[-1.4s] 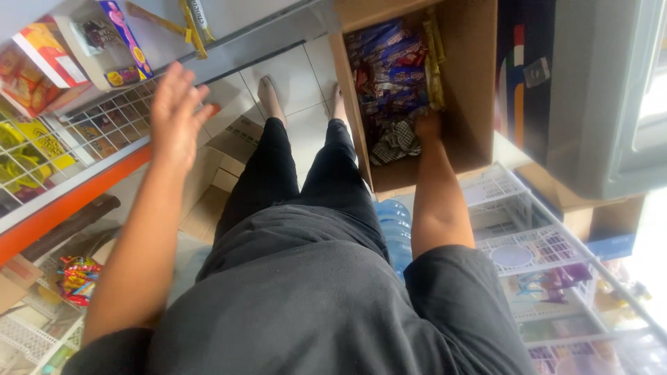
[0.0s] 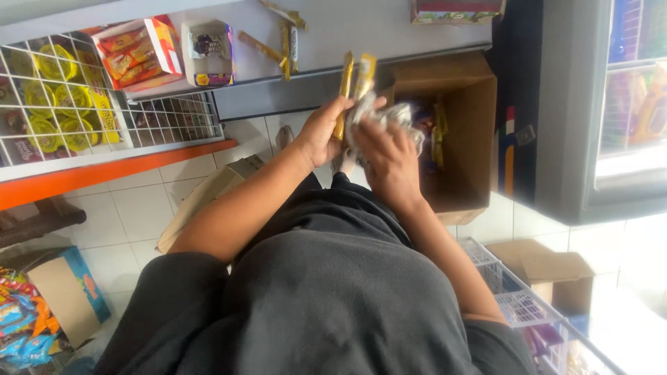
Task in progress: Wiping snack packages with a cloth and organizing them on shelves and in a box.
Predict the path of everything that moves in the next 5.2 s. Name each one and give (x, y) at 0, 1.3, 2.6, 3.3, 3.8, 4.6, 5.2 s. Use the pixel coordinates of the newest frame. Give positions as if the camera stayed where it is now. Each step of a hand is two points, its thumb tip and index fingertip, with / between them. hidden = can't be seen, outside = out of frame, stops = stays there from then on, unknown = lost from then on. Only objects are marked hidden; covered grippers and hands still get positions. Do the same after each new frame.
checkered cloth: (388, 123) (300, 84) (416, 180) (408, 180) (372, 128) (345, 150) (414, 179)
gold snack sticks: (354, 85) (281, 103) (315, 34) stops
gold and white snack stick: hidden hidden (444, 140) (408, 108) (330, 96) (327, 81) (261, 45)
left hand: (353, 100)/(372, 93) (263, 94)/(278, 87) (296, 99)/(283, 80) (414, 112)/(425, 92) (324, 80)/(345, 70) (335, 103)/(344, 90) (258, 50)/(251, 40)
right hand: (378, 151)/(358, 125) (299, 64)/(301, 51) (433, 153)/(436, 149) (415, 163)/(405, 145) (339, 154)/(323, 134) (339, 131)/(349, 116) (426, 151)/(434, 141)

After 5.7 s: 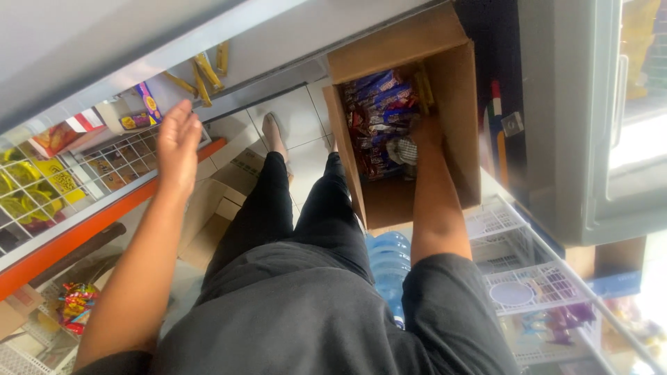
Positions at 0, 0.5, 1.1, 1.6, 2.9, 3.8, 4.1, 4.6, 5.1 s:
checkered cloth: (402, 152) (377, 216) (245, 213) (261, 218) (404, 135) (331, 225) (260, 190) (229, 248) (248, 225)
gold and white snack stick: (424, 94) (343, 142) (231, 178) (201, 198) hidden hidden hidden hidden hidden
gold and white snack stick: hidden hidden hidden hidden (429, 85) (296, 135) (272, 186) (169, 225) (187, 145)
left hand: (196, 123)/(186, 102) (295, 152)/(304, 120) (198, 156)/(226, 144) (160, 178)/(185, 150) (189, 100)/(185, 89) (288, 113)/(301, 80) (241, 150)/(282, 124) (106, 199)/(152, 153) (188, 171)/(211, 140)
right hand: (411, 118)/(414, 112) (388, 189)/(378, 181) (261, 206)/(235, 190) (251, 209)/(242, 187) (421, 104)/(429, 88) (335, 214)/(315, 207) (266, 189)/(253, 163) (234, 241)/(208, 221) (226, 201)/(218, 178)

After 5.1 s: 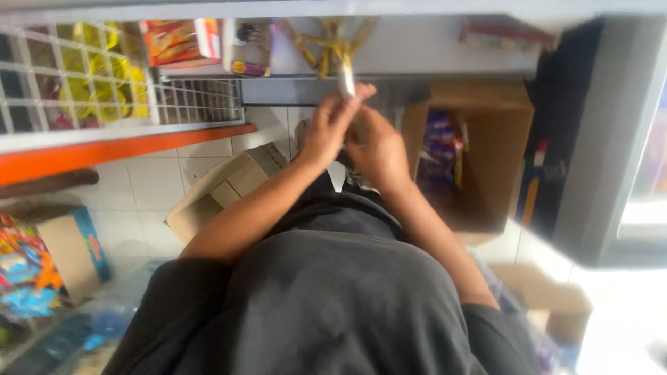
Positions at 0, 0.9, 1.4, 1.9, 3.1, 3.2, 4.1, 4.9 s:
checkered cloth: (360, 167) (431, 193) (451, 191) (428, 132) (351, 167) (362, 174) (429, 186) (432, 192)
gold and white snack stick: (346, 79) (302, 52) hidden hidden hidden hidden hidden hidden
gold and white snack stick: hidden (461, 153) (455, 137) (386, 124) (332, 82) (342, 77) (325, 36) hidden
gold and white snack stick: hidden hidden hidden hidden hidden hidden (460, 157) (405, 115)
left hand: (348, 96)/(361, 83) (285, 73)/(277, 48) (401, 99)/(403, 84) (376, 98)/(392, 92) (329, 102)/(340, 85) (340, 95)/(345, 83) (322, 85)/(316, 65) (403, 89)/(420, 82)
right hand: (349, 140)/(352, 117) (448, 172)/(453, 172) (455, 168)/(461, 161) (431, 135)/(442, 111) (336, 142)/(342, 127) (347, 147)/(355, 132) (454, 169)/(457, 169) (432, 172)/(436, 147)

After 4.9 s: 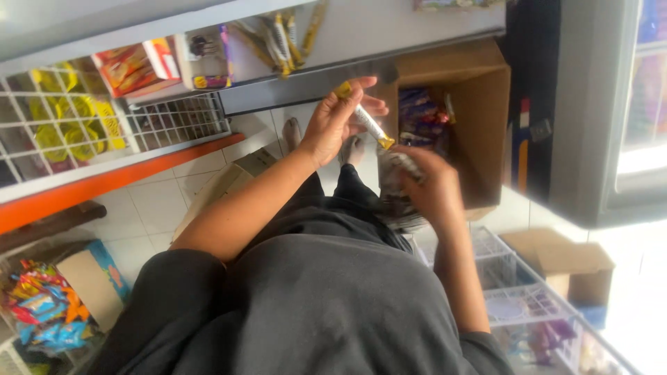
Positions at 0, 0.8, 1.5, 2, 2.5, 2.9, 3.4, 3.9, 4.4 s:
checkered cloth: (400, 190) (327, 165) (404, 172) (431, 152) (455, 151) (433, 186) (319, 118) (257, 149) (264, 120)
gold and white snack stick: (365, 117) (294, 133) (294, 46) hidden hidden hidden hidden hidden hidden
gold and white snack stick: (449, 107) (449, 107) (449, 107) (449, 107) (474, 97) (409, 104) (277, 100) (235, 92) (257, 86)
left hand: (357, 91)/(377, 81) (275, 108)/(308, 102) (287, 40)/(290, 39) (282, 51)/(273, 41) (372, 84)/(370, 67) (400, 85)/(423, 83) (258, 94)/(282, 77) (208, 92)/(234, 67) (219, 61)/(235, 61)
right hand: (399, 169)/(400, 144) (311, 151)/(315, 120) (392, 140)/(401, 132) (452, 130)/(460, 118) (476, 130)/(480, 109) (453, 157)/(449, 135) (311, 141)/(293, 111) (229, 127)/(217, 86) (231, 103)/(247, 95)

